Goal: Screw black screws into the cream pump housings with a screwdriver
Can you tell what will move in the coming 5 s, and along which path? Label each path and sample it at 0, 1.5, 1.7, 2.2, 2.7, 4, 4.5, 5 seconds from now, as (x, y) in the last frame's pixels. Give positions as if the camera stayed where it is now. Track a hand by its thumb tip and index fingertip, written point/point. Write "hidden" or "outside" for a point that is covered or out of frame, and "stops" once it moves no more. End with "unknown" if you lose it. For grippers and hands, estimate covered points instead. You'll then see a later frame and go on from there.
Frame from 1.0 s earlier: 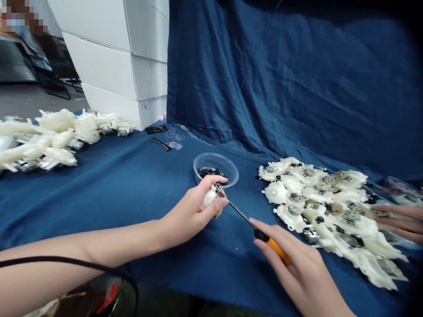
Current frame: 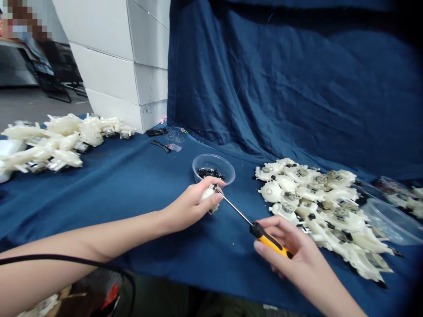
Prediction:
orange and black screwdriver: (256, 230) (257, 230) (254, 233) (254, 237) (250, 235) (253, 236) (255, 241) (259, 251)
left hand: (224, 195)/(226, 188) (223, 199)/(226, 185) (222, 198)/(226, 182) (221, 203)/(226, 183) (223, 201)/(226, 183) (221, 201)/(226, 182) (219, 206)/(229, 184) (220, 214)/(235, 185)
right hand: (256, 238)/(255, 228) (262, 243)/(255, 230) (256, 232)/(246, 244) (257, 233)/(245, 245) (254, 234)/(249, 247) (253, 240)/(249, 243) (258, 244)/(251, 261) (262, 245)/(246, 263)

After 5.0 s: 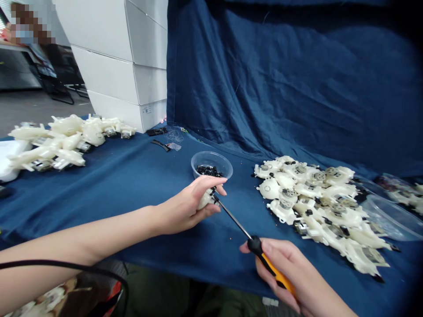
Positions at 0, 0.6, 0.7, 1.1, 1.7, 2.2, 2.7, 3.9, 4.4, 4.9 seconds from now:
orange and black screwdriver: (254, 245) (258, 232) (257, 232) (265, 237) (242, 185) (238, 189) (242, 195) hidden hidden (283, 186)
cream pump housing: (206, 198) (205, 195) (205, 196) (204, 189) (197, 201) (197, 204) (198, 207) hidden (405, 264) (405, 264)
left hand: (216, 209)/(230, 181) (217, 205)/(225, 175) (217, 205)/(224, 175) (219, 194)/(217, 171) (211, 179)/(216, 186) (213, 187)/(218, 195) (217, 184)/(214, 190) (228, 194)/(221, 203) (214, 178)/(204, 192) unknown
right hand: (257, 239)/(242, 256) (261, 242)/(252, 228) (259, 242)/(250, 230) (266, 247)/(259, 240) (220, 186)/(218, 189) (219, 190)/(216, 198) (218, 200)/(216, 198) unknown

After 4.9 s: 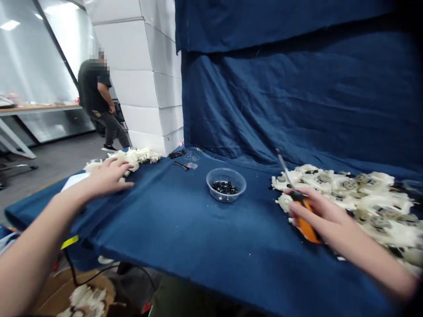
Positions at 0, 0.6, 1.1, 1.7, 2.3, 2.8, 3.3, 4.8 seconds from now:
orange and black screwdriver: (297, 196) (263, 190) (266, 189) (265, 189) (264, 189) (267, 192) (267, 190) (268, 199)
cream pump housing: hidden (133, 175) (208, 165) hidden hidden (227, 175) (218, 191) (232, 195)
small black fastener: hidden hidden hidden hidden hidden (246, 188) hidden (249, 198)
right hand: (288, 203)/(285, 193) (259, 194)/(254, 188) (261, 193)/(256, 187) (257, 189)/(255, 187) (255, 190)/(253, 188) (250, 189)/(245, 184) (254, 185)/(254, 191) (246, 202)/(249, 199)

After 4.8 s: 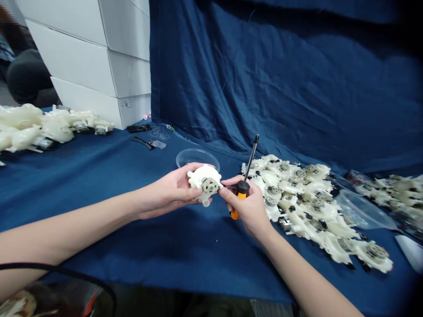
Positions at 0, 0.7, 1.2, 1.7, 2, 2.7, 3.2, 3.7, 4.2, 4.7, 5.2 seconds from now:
orange and black screwdriver: (243, 187) (233, 193) (227, 198) (229, 193) (244, 183) (242, 183) (230, 194) (228, 199) stops
cream pump housing: (205, 182) (177, 227) (149, 257) (177, 234) (199, 211) (201, 204) (192, 205) (192, 211) (193, 214) stops
small black fastener: (223, 186) (214, 192) (212, 193) (213, 188) (226, 179) (226, 181) (210, 194) (208, 198) stops
left hand: (207, 189)/(215, 169) (209, 191)/(204, 187) (182, 232)/(200, 214) (199, 226)/(189, 238) (206, 207)/(217, 198) (203, 183)/(219, 202) (203, 186)/(212, 202) (208, 191)/(205, 203) (210, 195)/(208, 202) (207, 198)/(207, 206) (209, 198)/(206, 207)
right hand: (219, 190)/(222, 186) (211, 196)/(211, 192) (210, 197)/(211, 194) (212, 191)/(213, 188) (225, 179)/(225, 178) (225, 182)/(223, 182) (208, 198)/(209, 194) (208, 202)/(207, 194) (206, 202)/(206, 197) (207, 205)/(205, 198) (206, 202)/(207, 192)

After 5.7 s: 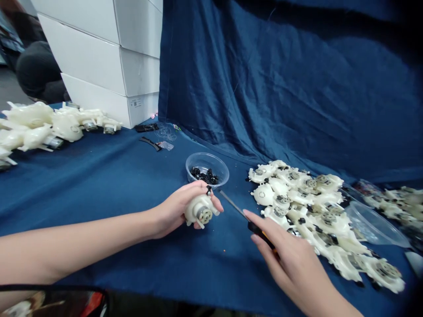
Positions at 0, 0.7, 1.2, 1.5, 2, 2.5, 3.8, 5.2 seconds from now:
orange and black screwdriver: (254, 227) (253, 236) (254, 234) (254, 240) (254, 238) (254, 236) (252, 227) (253, 241)
left hand: (212, 187)/(211, 196) (213, 189)/(211, 197) (216, 194)/(216, 193) (220, 207)/(223, 192) (218, 208)/(220, 195) (218, 207)/(222, 195) (218, 202)/(218, 195) (218, 212)/(222, 197)
right hand: (258, 237)/(246, 212) (262, 254)/(242, 223) (258, 247)/(248, 223) (253, 248)/(249, 226) (253, 247)/(251, 229) (256, 238)/(244, 237) (254, 239)/(251, 221) (254, 241)/(240, 245)

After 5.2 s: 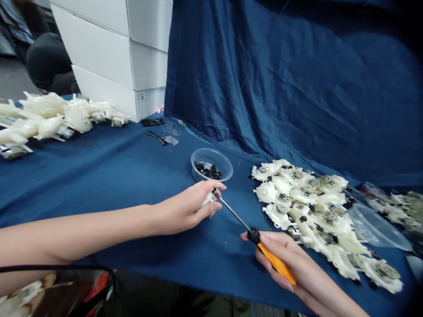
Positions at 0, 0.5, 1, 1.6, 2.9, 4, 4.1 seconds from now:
orange and black screwdriver: (254, 235) (250, 235) (254, 233) (256, 232) (259, 245) (256, 244) (255, 250)
small black fastener: (214, 191) (213, 188) (213, 191) (213, 189) (216, 199) (214, 193) (215, 196)
left hand: (221, 205)/(226, 191) (218, 201)/(224, 185) (220, 204)/(225, 189) (221, 203)/(224, 186) (219, 216)/(236, 192) (218, 210)/(231, 189) (218, 212)/(234, 190)
right hand: (255, 234)/(241, 239) (253, 232)/(238, 243) (257, 242)/(252, 224) (260, 240)/(256, 221) (263, 239)/(250, 259) (257, 245)/(244, 257) (260, 240)/(241, 266)

